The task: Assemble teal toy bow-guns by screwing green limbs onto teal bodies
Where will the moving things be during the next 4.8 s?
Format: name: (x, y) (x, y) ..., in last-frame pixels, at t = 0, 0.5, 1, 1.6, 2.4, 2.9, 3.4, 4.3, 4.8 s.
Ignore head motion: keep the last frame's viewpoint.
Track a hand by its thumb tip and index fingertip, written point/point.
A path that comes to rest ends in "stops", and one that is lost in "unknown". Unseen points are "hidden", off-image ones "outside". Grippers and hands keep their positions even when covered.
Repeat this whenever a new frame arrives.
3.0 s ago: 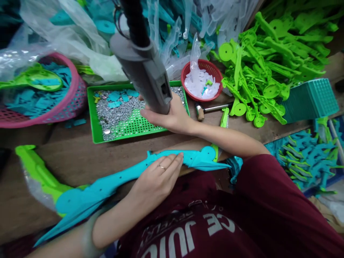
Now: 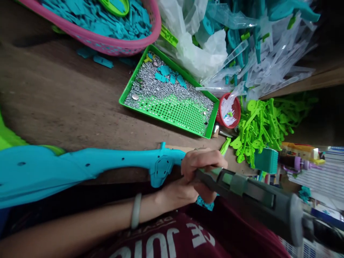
gray electric screwdriver: hidden (283, 109) (252, 84) outside (277, 111) (288, 120) (289, 127) (305, 178) (257, 188)
teal toy bow with green limbs: hidden (158, 164) (157, 168) (169, 169) (169, 169) (169, 169) (169, 169) (159, 165) (160, 166)

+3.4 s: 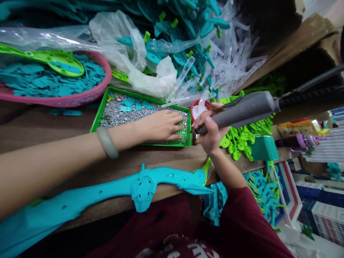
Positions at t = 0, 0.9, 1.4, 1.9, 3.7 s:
gray electric screwdriver: (239, 114) (245, 158) (226, 182) hidden hidden
teal toy bow with green limbs: (143, 187) (144, 188) (144, 189) (142, 194) (132, 194)
left hand: (179, 136)/(178, 129) (195, 199)/(199, 190) (191, 198)/(197, 197) (192, 198)/(198, 194) (190, 199)/(195, 193)
right hand: (204, 117)/(210, 107) (202, 165)/(208, 143) (186, 192)/(190, 171) unknown

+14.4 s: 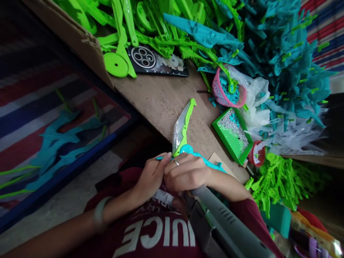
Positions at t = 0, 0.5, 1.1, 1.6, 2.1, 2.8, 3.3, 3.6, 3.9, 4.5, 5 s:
gray electric screwdriver: (220, 226) (300, 137) (297, 161) stops
teal toy bow with green limbs: hidden (227, 178) (222, 171) (217, 168) (215, 168) (214, 168) (203, 164) (221, 170) (225, 171) (214, 167) (211, 167)
mallet with metal shaft and black grip: hidden hidden (253, 173) (246, 166) (239, 153) (221, 142) (221, 158) (269, 223) (260, 204) (252, 194) (231, 159)
right hand: (159, 202)/(170, 191) (283, 134)/(276, 124) (267, 186)/(264, 182) (248, 170)/(246, 164) (240, 154)/(242, 145) (208, 144)/(199, 130) (225, 166)/(217, 151) (264, 222)/(263, 208) (256, 206)/(256, 196) (258, 204)/(259, 191) (228, 161)/(227, 145)

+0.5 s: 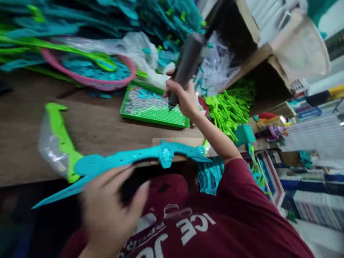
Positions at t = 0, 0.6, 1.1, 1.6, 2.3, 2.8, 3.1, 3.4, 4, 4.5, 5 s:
gray electric screwdriver: (185, 68) (213, 90) stops
teal toy bow with green limbs: (164, 153) (171, 148) (166, 149) (163, 151) (163, 152) (148, 159) (168, 149) (169, 147) (158, 152) (155, 155) (138, 165)
mallet with metal shaft and black grip: hidden (206, 124) (200, 123) (158, 124) (128, 130) (146, 142) (229, 149) (225, 140) (205, 142) (169, 133) (102, 127)
right hand: (162, 76)/(161, 71) (218, 124)/(216, 123) (201, 125)/(197, 122) (156, 125)/(133, 118) (103, 146)/(68, 144) (143, 149)/(122, 144) (223, 152)/(218, 143) (221, 144)/(219, 137) (210, 146)/(204, 137) (161, 138)/(144, 126) (72, 171)/(70, 167)

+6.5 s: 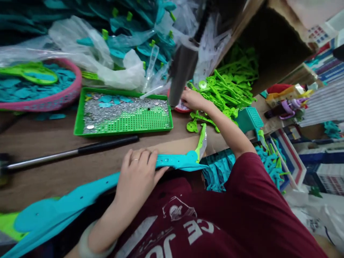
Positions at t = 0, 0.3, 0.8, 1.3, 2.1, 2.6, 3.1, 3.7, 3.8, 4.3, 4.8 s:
right hand: (184, 100)/(181, 102) (187, 91)/(184, 95) (192, 105)/(190, 105) (176, 160)/(174, 163) (181, 164)/(176, 165) (181, 165)/(174, 164) (178, 159)/(172, 161) stops

